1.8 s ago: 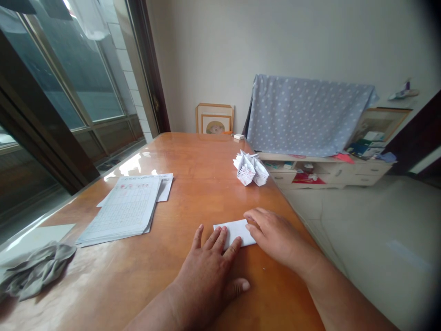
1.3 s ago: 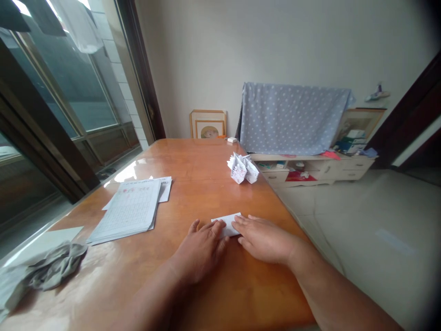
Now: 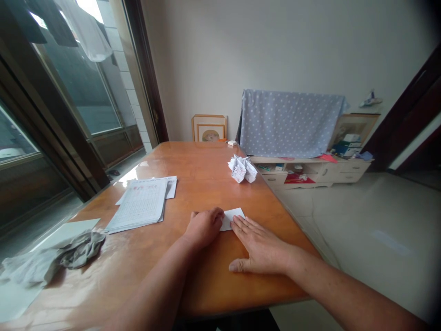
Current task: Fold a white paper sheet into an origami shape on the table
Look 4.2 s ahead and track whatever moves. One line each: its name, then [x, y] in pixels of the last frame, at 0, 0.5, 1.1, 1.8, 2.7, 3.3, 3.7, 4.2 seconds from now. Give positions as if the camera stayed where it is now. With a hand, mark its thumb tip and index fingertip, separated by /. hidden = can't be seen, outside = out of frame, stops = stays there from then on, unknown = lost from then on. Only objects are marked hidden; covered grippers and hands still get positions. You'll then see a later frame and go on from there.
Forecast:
left hand: [221, 220]/[224, 217] [213, 228]/[223, 217] [214, 230]/[223, 218] [214, 231]/[224, 218] [219, 225]/[223, 217] [220, 229]/[222, 219] [219, 229]/[223, 218] [212, 224]/[223, 216]
right hand: [233, 274]/[231, 223] [231, 278]/[225, 227] [231, 275]/[224, 231] [230, 275]/[223, 232] [228, 271]/[229, 226] [242, 265]/[239, 226] [245, 219]/[245, 215] [237, 232]/[229, 217]

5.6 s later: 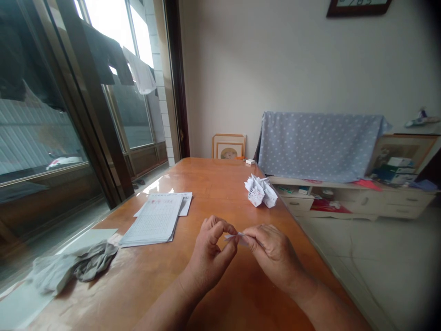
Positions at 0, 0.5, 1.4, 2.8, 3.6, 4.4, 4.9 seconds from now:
folded white paper sheet: [238, 239] [240, 244] [241, 256] [240, 258] [239, 261] [240, 265] [242, 265]
right hand: [246, 238]/[242, 239] [245, 241]/[242, 246] [242, 244]/[241, 248] [241, 244]/[240, 250] [240, 245]/[239, 253] [241, 244]/[241, 255] [242, 241]/[243, 253]

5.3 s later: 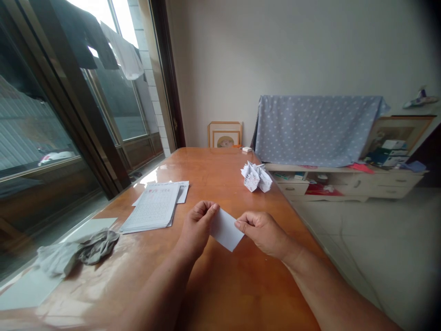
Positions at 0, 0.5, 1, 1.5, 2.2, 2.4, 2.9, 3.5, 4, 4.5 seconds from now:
folded white paper sheet: [226, 229] [227, 234] [233, 229] [242, 241] [241, 238] [238, 239] [236, 247] [222, 233] [232, 221] [231, 220]
left hand: [218, 205]/[215, 214] [221, 207]/[217, 217] [224, 210]/[222, 222] [234, 217]/[230, 230] [233, 215]/[228, 226] [230, 214]/[226, 223] [230, 214]/[227, 223] [218, 206]/[213, 215] [226, 212]/[228, 220] [214, 202]/[228, 211]
right hand: [238, 223]/[240, 232] [236, 220]/[237, 227] [240, 213]/[240, 223] [241, 211]/[243, 224] [243, 210]/[240, 222] [240, 214]/[241, 225] [234, 222]/[239, 233] [239, 216]/[238, 226] [240, 211]/[239, 221] [240, 211]/[238, 219]

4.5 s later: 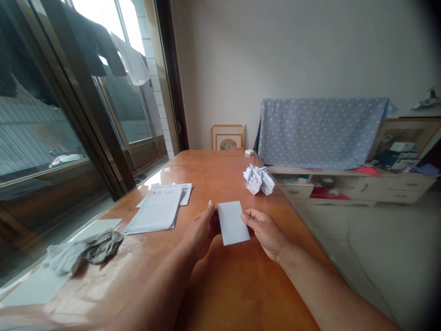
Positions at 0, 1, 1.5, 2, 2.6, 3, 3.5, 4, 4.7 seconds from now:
folded white paper sheet: [234, 222] [232, 225] [233, 226] [234, 229] [226, 242] [212, 244] [232, 247] [237, 245] [239, 248]
left hand: [217, 204]/[230, 214] [219, 211]/[222, 215] [219, 217]/[219, 216] [225, 220]/[226, 221] [219, 228]/[220, 226] [217, 227]/[216, 226] [242, 231]/[227, 229] [225, 236]/[223, 230] [224, 241]/[234, 238]
right hand: [242, 214]/[241, 221] [241, 215]/[239, 224] [241, 215]/[239, 222] [240, 219]/[239, 223] [233, 229]/[231, 235] [234, 227]/[229, 231] [239, 220]/[240, 236] [250, 235]/[243, 225] [251, 230]/[251, 228]

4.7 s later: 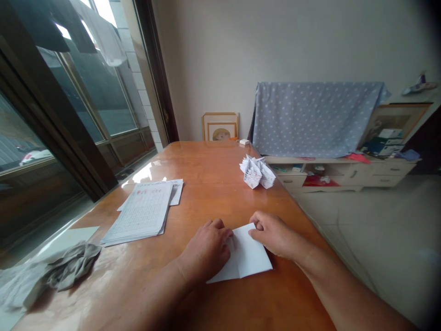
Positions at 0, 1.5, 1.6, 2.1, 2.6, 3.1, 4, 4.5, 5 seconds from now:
folded white paper sheet: [240, 254] [239, 252] [238, 255] [236, 260] [234, 260] stops
left hand: [222, 248]/[233, 242] [230, 247]/[233, 236] [230, 247]/[233, 238] [228, 250]/[232, 233] [228, 252]/[235, 236] [223, 249]/[233, 234] [221, 248]/[234, 236] [220, 248]/[239, 236] [221, 248]/[241, 238]
right hand: [252, 231]/[252, 229] [246, 238]/[242, 239] [245, 241]/[243, 243] [249, 251]/[243, 252] [248, 251]/[246, 257] [245, 251]/[249, 261] [244, 251]/[251, 262] [245, 251]/[251, 262] [248, 256]/[247, 262]

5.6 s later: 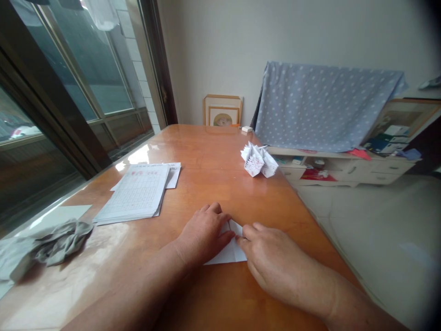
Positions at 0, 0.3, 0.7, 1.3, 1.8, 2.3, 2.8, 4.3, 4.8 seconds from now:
folded white paper sheet: [233, 246] [234, 245] [233, 245] [232, 249] [232, 247] [236, 246] [238, 246] [226, 239] [225, 242]
left hand: [233, 233]/[233, 225] [233, 232]/[231, 223] [230, 232]/[229, 221] [229, 233]/[229, 216] [230, 234]/[232, 214] [230, 235]/[236, 218] [231, 235]/[234, 230] [215, 217]/[213, 203] [214, 222]/[218, 219]
right hand: [251, 251]/[241, 250] [253, 240]/[243, 241] [251, 238]/[239, 235] [242, 235]/[231, 228] [242, 235]/[230, 226] [249, 239]/[242, 239] [275, 259]/[266, 257] [234, 235]/[229, 225] [233, 235]/[230, 227]

